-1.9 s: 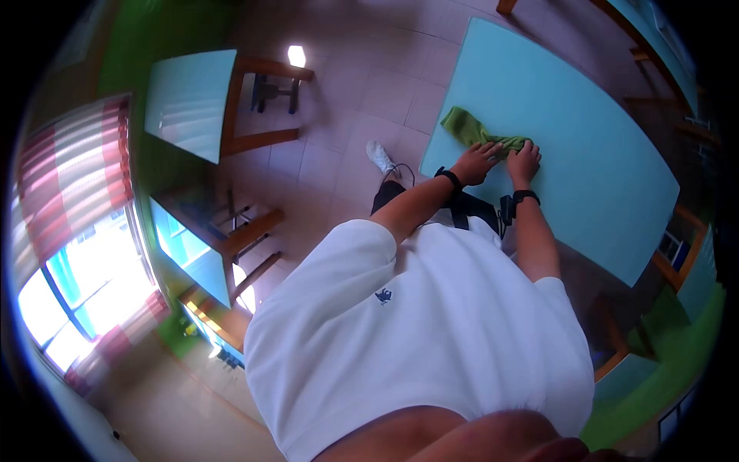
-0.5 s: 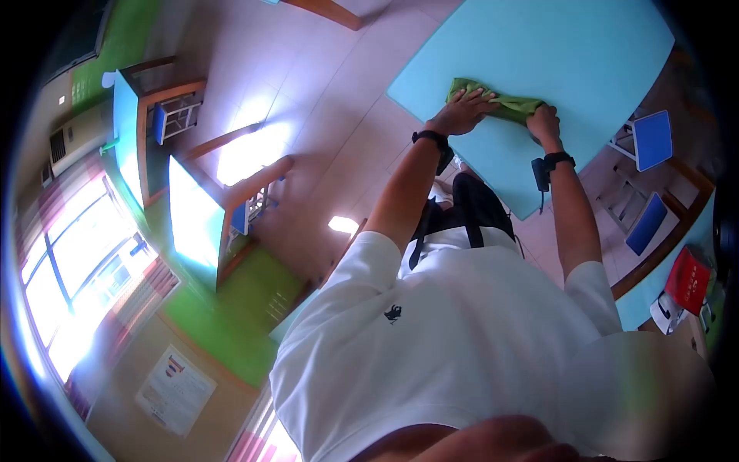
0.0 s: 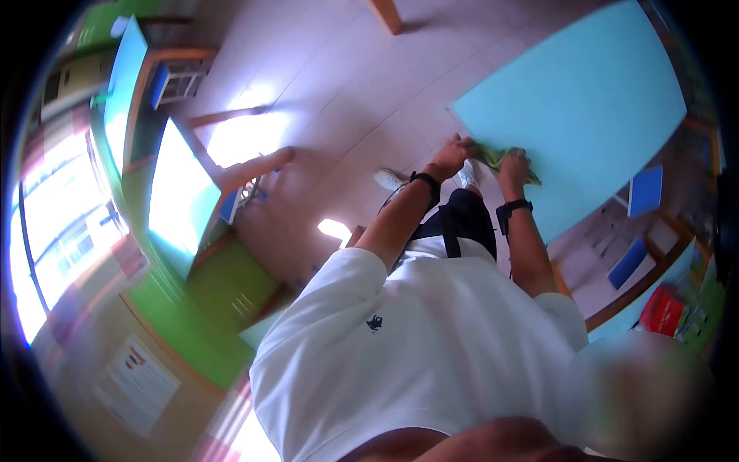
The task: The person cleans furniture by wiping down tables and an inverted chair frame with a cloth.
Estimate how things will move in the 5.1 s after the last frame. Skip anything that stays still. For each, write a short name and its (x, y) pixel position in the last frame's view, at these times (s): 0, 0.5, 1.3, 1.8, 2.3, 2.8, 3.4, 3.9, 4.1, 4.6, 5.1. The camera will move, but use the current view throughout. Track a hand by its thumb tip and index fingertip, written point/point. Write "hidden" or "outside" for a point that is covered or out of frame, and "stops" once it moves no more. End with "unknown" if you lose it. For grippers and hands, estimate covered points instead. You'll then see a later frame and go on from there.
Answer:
green cleaning cloth: (499, 159) (348, 155) (221, 175) (197, 181) (194, 194) (199, 192) (207, 194) (206, 178) (209, 168) (215, 181) (210, 161)
left hand: (459, 158)/(476, 154) (333, 180)/(331, 165) (219, 207)/(219, 204) (197, 213)/(198, 207) (211, 200)/(212, 195) (205, 202)/(207, 198) (210, 201)/(210, 197) (206, 180)/(207, 181) (213, 167)/(211, 171) (222, 177)/(224, 184) (210, 166)/(212, 167)
right hand: (508, 161)/(509, 157) (380, 149)/(372, 142) (224, 151)/(228, 146) (192, 162)/(190, 154) (213, 193)/(199, 203) (212, 188)/(203, 187) (213, 189)/(212, 183) (212, 171)/(207, 169) (209, 158)/(207, 161) (213, 174)/(209, 178) (209, 145)/(204, 145)

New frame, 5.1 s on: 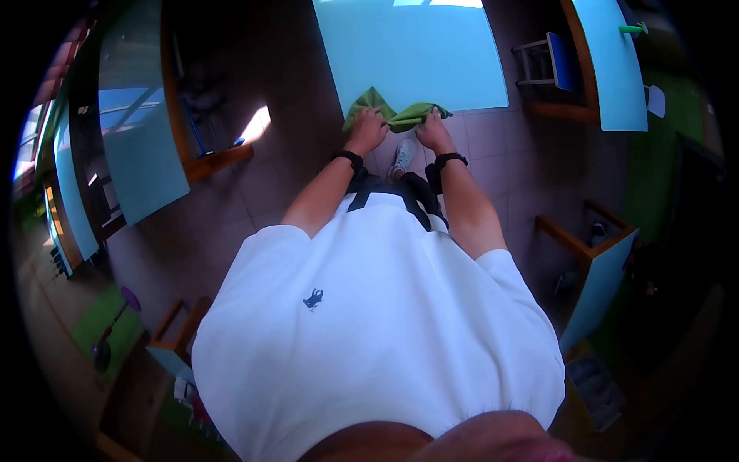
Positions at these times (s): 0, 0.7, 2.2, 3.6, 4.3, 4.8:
green cleaning cloth: (395, 117) (400, 108) (612, 110) (634, 119) (639, 113) (642, 117)
left hand: (386, 127)/(384, 122) (393, 113)/(380, 94) (616, 103)/(609, 99) (629, 127)/(631, 119) (637, 121)/(637, 112) (642, 126)/(643, 116)
right hand: (415, 128)/(425, 111) (438, 140)/(433, 122) (612, 123)/(612, 116) (639, 138)/(637, 129) (642, 123)/(639, 115) (644, 124)/(642, 120)

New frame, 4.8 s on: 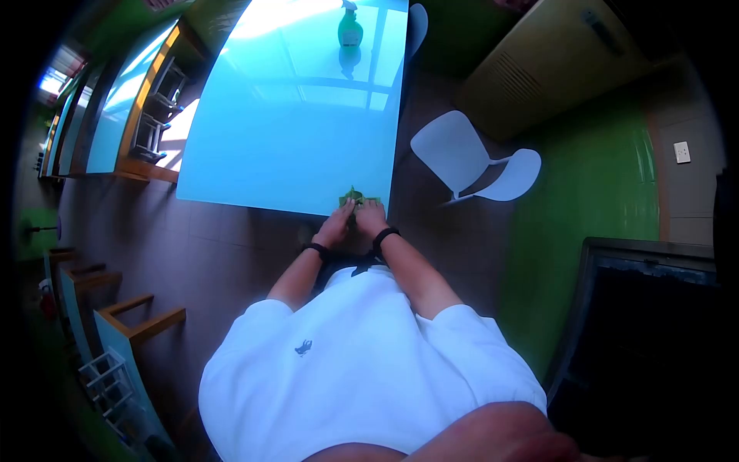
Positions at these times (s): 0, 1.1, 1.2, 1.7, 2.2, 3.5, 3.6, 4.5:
green cleaning cloth: (357, 202) (373, 127) (377, 111) (366, 175) (357, 202) (344, 162) (342, 167) (336, 189)
left hand: (345, 221)/(353, 200) (307, 172)/(287, 159) (309, 173)/(287, 162) (376, 208)/(357, 183) (379, 225)/(356, 209) (357, 147)/(332, 170) (351, 155)/(326, 179) (353, 181)/(322, 200)
right hand: (360, 217)/(361, 210) (390, 134)/(382, 129) (394, 120)/(384, 113) (386, 187)/(372, 176) (379, 212)/(363, 210) (340, 115)/(316, 109) (321, 69)/(294, 57) outside

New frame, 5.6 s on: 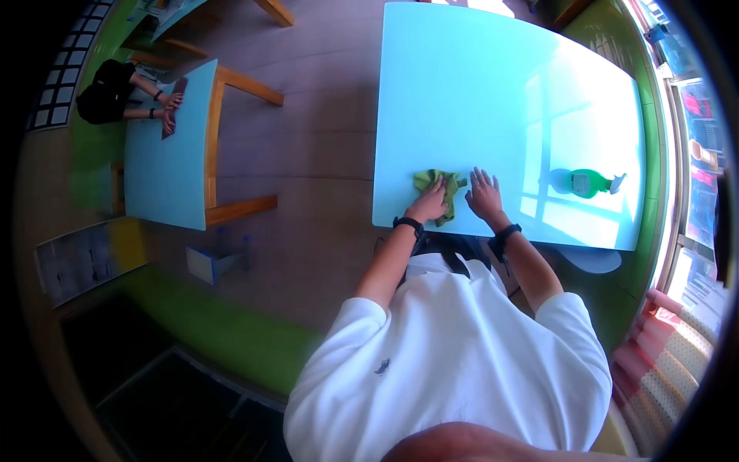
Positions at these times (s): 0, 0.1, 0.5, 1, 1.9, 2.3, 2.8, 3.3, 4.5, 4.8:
green cleaning cloth: (439, 191) (426, 196) (408, 187) (489, 190) (526, 155) (518, 138) (382, 112) (503, 142) (403, 152) (401, 146)
left hand: (445, 206)/(443, 181) (431, 210)/(429, 184) (387, 222)/(385, 196) (389, 225)/(382, 199) (389, 179)/(373, 175) (392, 172)/(372, 167) (393, 172)/(372, 168) (395, 173)/(374, 169) (423, 160)/(402, 146) (421, 158)/(404, 140)
right hand: (466, 196)/(465, 176) (449, 206)/(446, 186) (406, 210)/(410, 182) (474, 194)/(505, 188) (521, 168)/(533, 152) (507, 137)/(525, 127) (370, 130)/(358, 117) (486, 156)/(503, 124) (521, 197)/(534, 184) (519, 197)/(532, 184)

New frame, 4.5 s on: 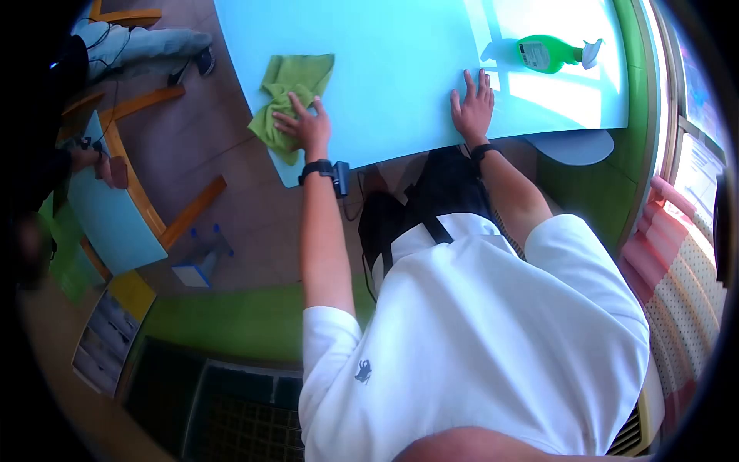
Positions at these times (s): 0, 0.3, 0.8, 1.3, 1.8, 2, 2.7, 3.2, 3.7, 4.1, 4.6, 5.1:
green cleaning cloth: (291, 102) (287, 95) (337, 55) (347, 56) (404, 44) (314, 42) (380, 50) (294, 42) (384, 38) (333, 49) (333, 70) (427, 60)
left hand: (316, 99)/(287, 95) (315, 96)/(289, 86) (375, 69)/(351, 48) (380, 72)/(353, 67) (414, 67)/(412, 53) (324, 57)/(318, 45) (380, 65)/(383, 53) (295, 55)/(291, 44) (384, 53)/(384, 40) (331, 62)/(328, 49) (335, 80)/(323, 69) (423, 72)/(427, 50)
right hand: (455, 92)/(467, 72) (452, 93)/(465, 72) (456, 87)/(468, 68) (482, 76)/(493, 59) (468, 60)/(480, 43) (463, 53)/(475, 37) stops

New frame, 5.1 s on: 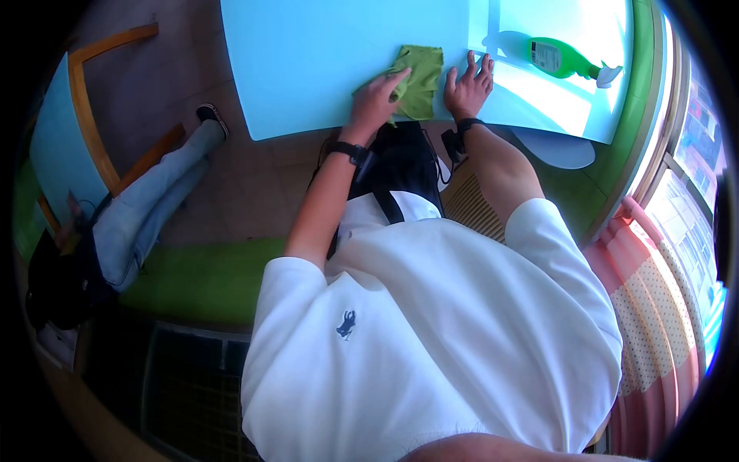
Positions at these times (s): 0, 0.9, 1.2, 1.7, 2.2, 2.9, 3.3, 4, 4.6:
green cleaning cloth: (404, 83) (405, 92) (318, 94) (372, 84) (368, 38) (549, 104) (467, 85) (324, 62) (471, 71)
left hand: (399, 96)/(405, 72) (393, 109)/(399, 77) (301, 108)/(293, 82) (294, 124)/(306, 106) (267, 97)/(252, 70) (425, 101)/(429, 58) (457, 120)/(466, 80) (360, 75)/(336, 55) (484, 103)/(486, 80)

